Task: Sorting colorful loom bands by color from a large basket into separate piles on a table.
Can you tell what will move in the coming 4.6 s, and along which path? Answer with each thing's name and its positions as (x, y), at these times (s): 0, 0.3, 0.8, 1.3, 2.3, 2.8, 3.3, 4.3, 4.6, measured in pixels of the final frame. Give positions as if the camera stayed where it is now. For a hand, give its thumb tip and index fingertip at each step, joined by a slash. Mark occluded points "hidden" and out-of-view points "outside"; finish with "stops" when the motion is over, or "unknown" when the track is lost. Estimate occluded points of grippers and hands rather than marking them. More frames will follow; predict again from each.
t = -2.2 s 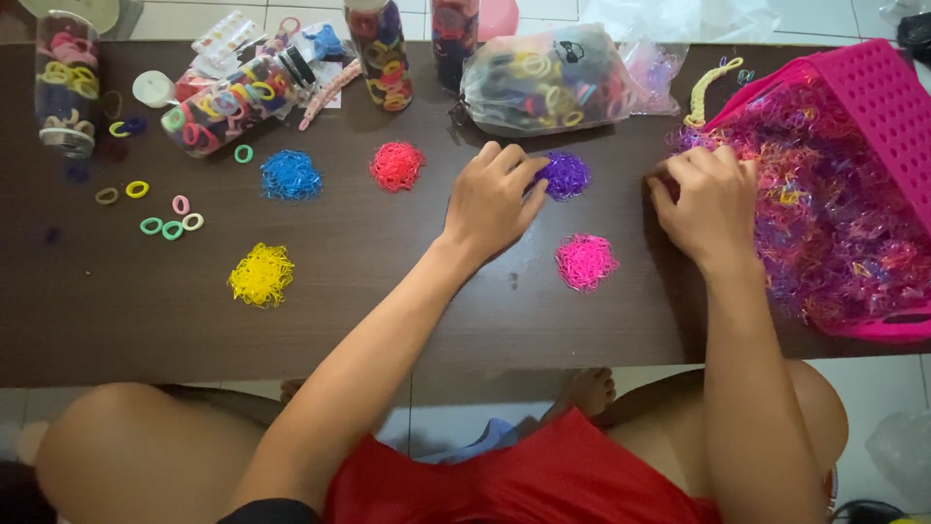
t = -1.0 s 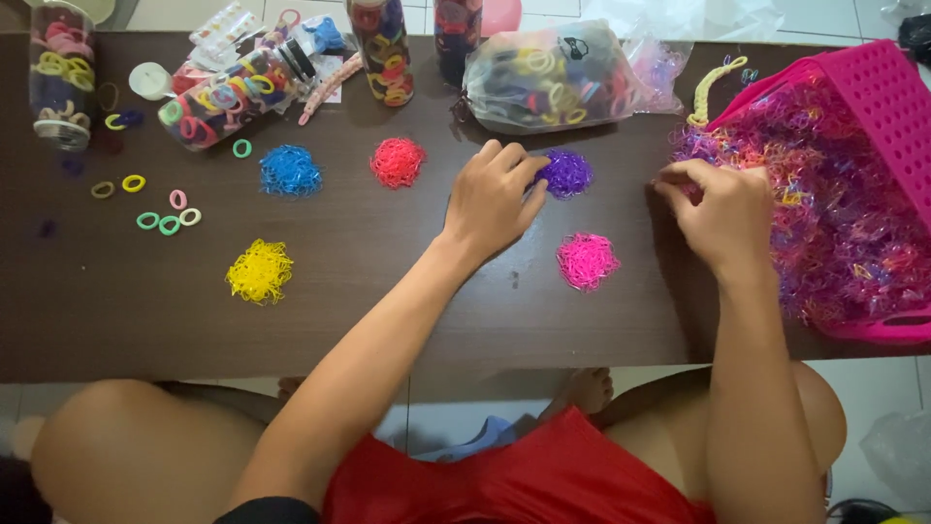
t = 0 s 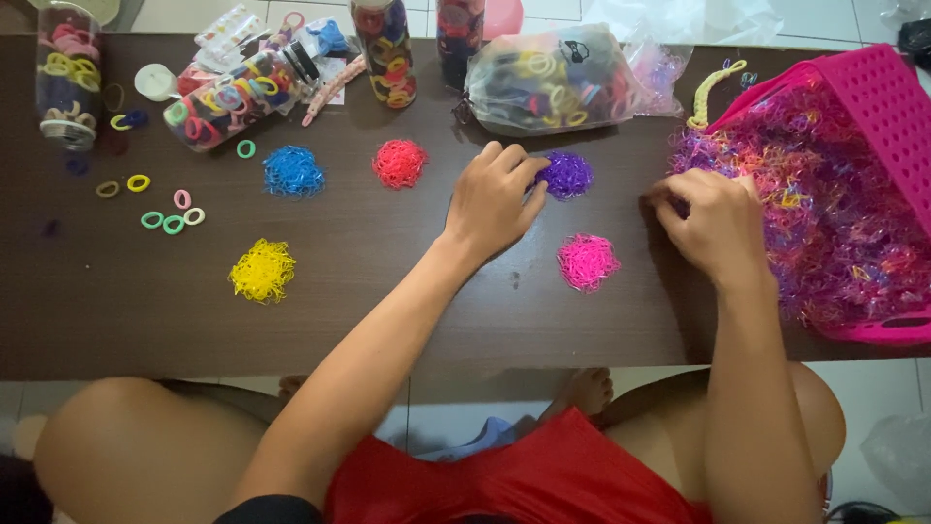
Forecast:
pink loom band: hidden hidden (650, 196) (615, 230) hidden hidden hidden hidden hidden
yellow loom band: hidden hidden hidden hidden hidden hidden hidden (479, 277) (292, 231)
left hand: (542, 178)/(544, 165) (543, 178)/(545, 164) (541, 178)/(544, 165) (549, 182)/(553, 165) (610, 293)/(630, 256) (448, 240)/(444, 203) (441, 237)/(435, 201) (468, 280)/(466, 277) (286, 232)/(288, 239)
right hand: (653, 197)/(656, 198) (672, 202)/(660, 194) (661, 202)/(668, 184) (624, 228)/(624, 229) (763, 188)/(763, 180) (716, 196)/(718, 181) (725, 192)/(730, 186) (541, 267)/(531, 278) (636, 203)/(637, 202)

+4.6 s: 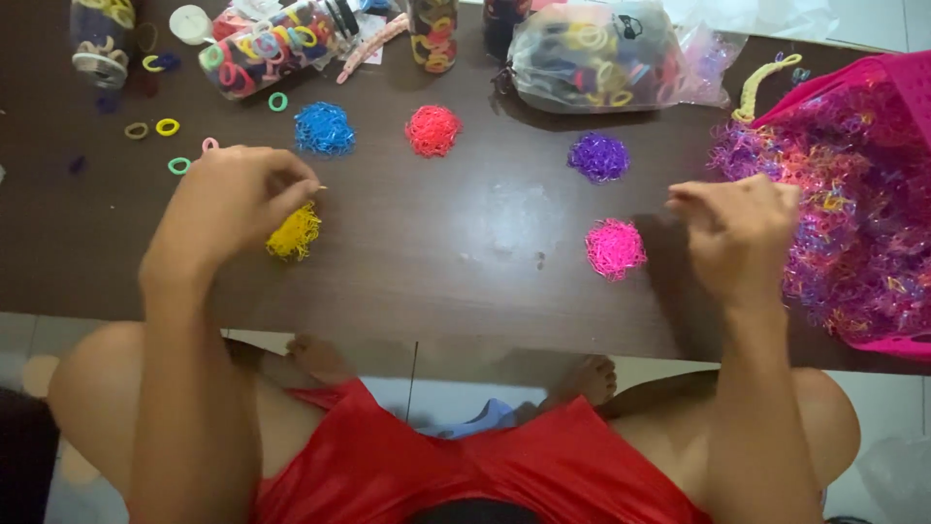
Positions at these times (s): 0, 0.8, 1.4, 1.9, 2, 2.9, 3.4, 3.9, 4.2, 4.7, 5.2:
blue loom band: hidden hidden hidden hidden hidden (456, 183) (324, 110) hidden hidden hidden hidden
left hand: (317, 188)/(317, 196) (383, 211)/(375, 202) (442, 255)/(433, 237) (443, 254)/(435, 236) (443, 254)/(436, 236) (445, 184)/(444, 190) (311, 123)/(321, 109) (465, 209)/(466, 196) (474, 216)/(475, 208) stops
right hand: (673, 192)/(675, 191) (695, 184)/(699, 180) (737, 196)/(736, 188) (717, 202)/(729, 192) (720, 198)/(731, 190) (556, 237)/(559, 228) (605, 222)/(601, 214) (772, 171)/(762, 168) (743, 187)/(737, 179) (711, 182)/(729, 182) (751, 160)/(750, 162)

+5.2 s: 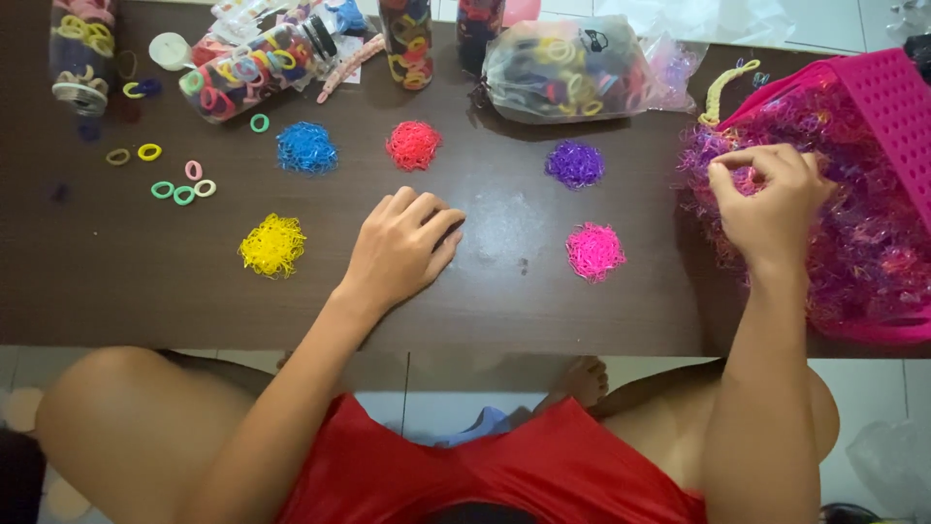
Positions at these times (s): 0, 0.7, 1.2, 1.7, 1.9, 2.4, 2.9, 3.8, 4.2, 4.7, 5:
red loom band: hidden (521, 234) (408, 135) hidden hidden hidden hidden hidden hidden hidden hidden
left hand: (460, 228)/(459, 219) (508, 232)/(505, 232) (402, 144)/(400, 138) (383, 107)/(386, 102) (389, 108)/(381, 105) (401, 125)/(399, 124) (479, 230)/(466, 223) stops
right hand: (719, 161)/(718, 164) (535, 240)/(533, 232) (618, 200)/(617, 198) (717, 163)/(714, 160) (705, 168)/(704, 167) (739, 164)/(735, 160) (680, 183)/(688, 171) (639, 155)/(636, 150) (734, 168)/(734, 156) (670, 193)/(694, 194) (629, 221)/(631, 221)

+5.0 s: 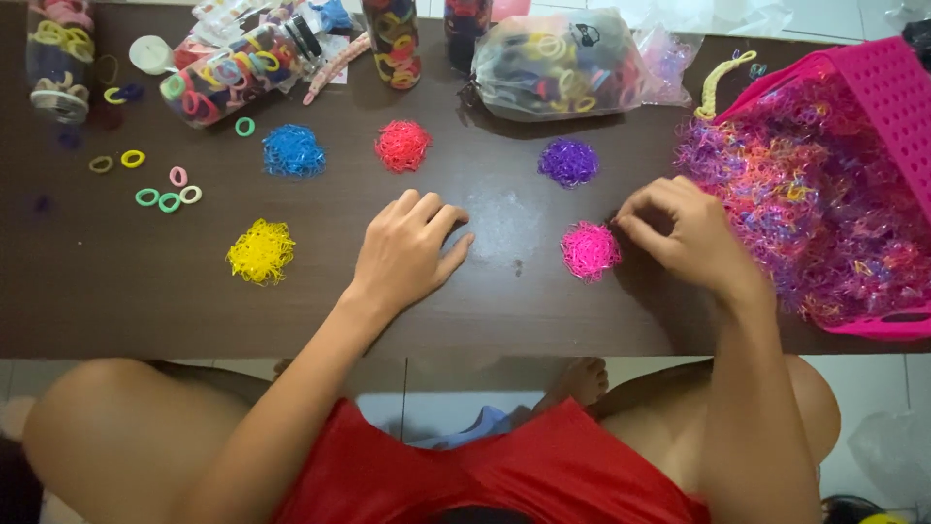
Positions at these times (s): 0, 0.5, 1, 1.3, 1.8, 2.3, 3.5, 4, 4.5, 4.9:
yellow loom band: hidden hidden hidden hidden hidden (769, 136) (246, 227) hidden hidden hidden
left hand: (468, 232)/(458, 223) (470, 231)/(459, 224) (470, 231)/(459, 222) (470, 231)/(459, 223) (471, 232)/(459, 221) (470, 231)/(459, 221) (231, 224)/(241, 230) (343, 228)/(341, 225) (385, 250)/(377, 243) (386, 253)/(379, 244)
right hand: (625, 219)/(626, 219) (707, 186)/(706, 178) (751, 176)/(748, 170) (733, 166)/(734, 155) (733, 163)/(730, 160) (774, 139)/(771, 132) (615, 210)/(611, 207) (744, 163)/(739, 161) (695, 188)/(697, 183) (687, 188)/(710, 189)

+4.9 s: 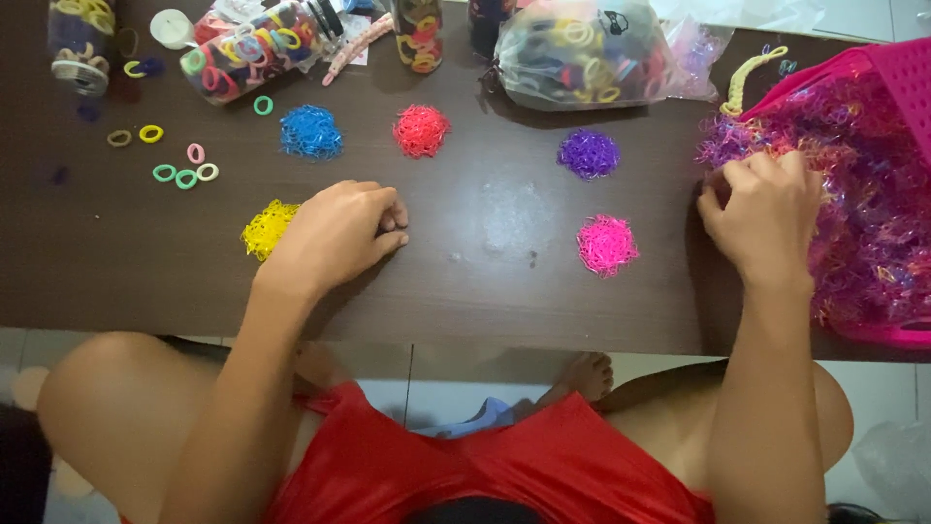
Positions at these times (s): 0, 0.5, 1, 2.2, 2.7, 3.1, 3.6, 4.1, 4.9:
blue loom band: hidden (724, 149) (527, 255) hidden hidden hidden hidden hidden hidden
red loom band: hidden hidden hidden hidden hidden hidden hidden (665, 177) (485, 175)
left hand: (400, 238)/(393, 229) (401, 233)/(400, 232) (522, 264)/(520, 253) (339, 129)/(345, 118) (456, 209)/(463, 211) (452, 208)/(464, 215) (457, 209)/(466, 216) (493, 221)/(501, 216) (476, 179)/(480, 181)
right hand: (708, 185)/(732, 186) (735, 149)/(734, 147) (536, 260)/(537, 247) (744, 161)/(744, 154) (742, 170)/(733, 161) (718, 170)/(723, 164) (706, 176)/(727, 178) (674, 178)/(672, 176) (597, 218)/(584, 215)

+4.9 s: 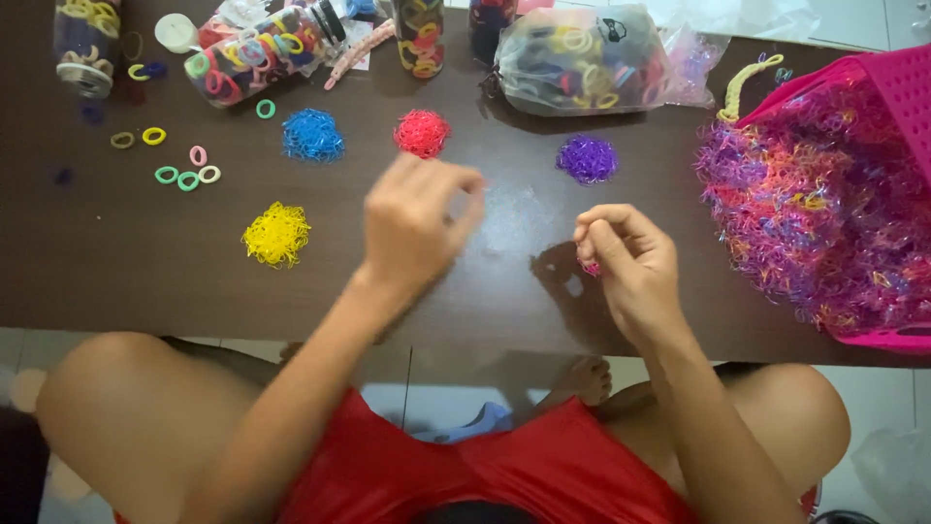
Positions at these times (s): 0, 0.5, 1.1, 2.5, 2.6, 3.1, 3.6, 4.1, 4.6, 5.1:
red loom band: (482, 180) (410, 128) hidden hidden hidden hidden hidden hidden hidden hidden
left hand: (473, 184)/(477, 186) (402, 134)/(403, 129) (511, 230)/(503, 235) stops
right hand: (593, 223)/(579, 220) (618, 215)/(605, 215) (740, 194)/(737, 183) (685, 197)/(696, 195) (684, 200)/(691, 201) (684, 194)/(695, 192) (726, 195)/(722, 178) (740, 191)/(741, 187) (703, 163)/(709, 155) (689, 171)/(697, 165)

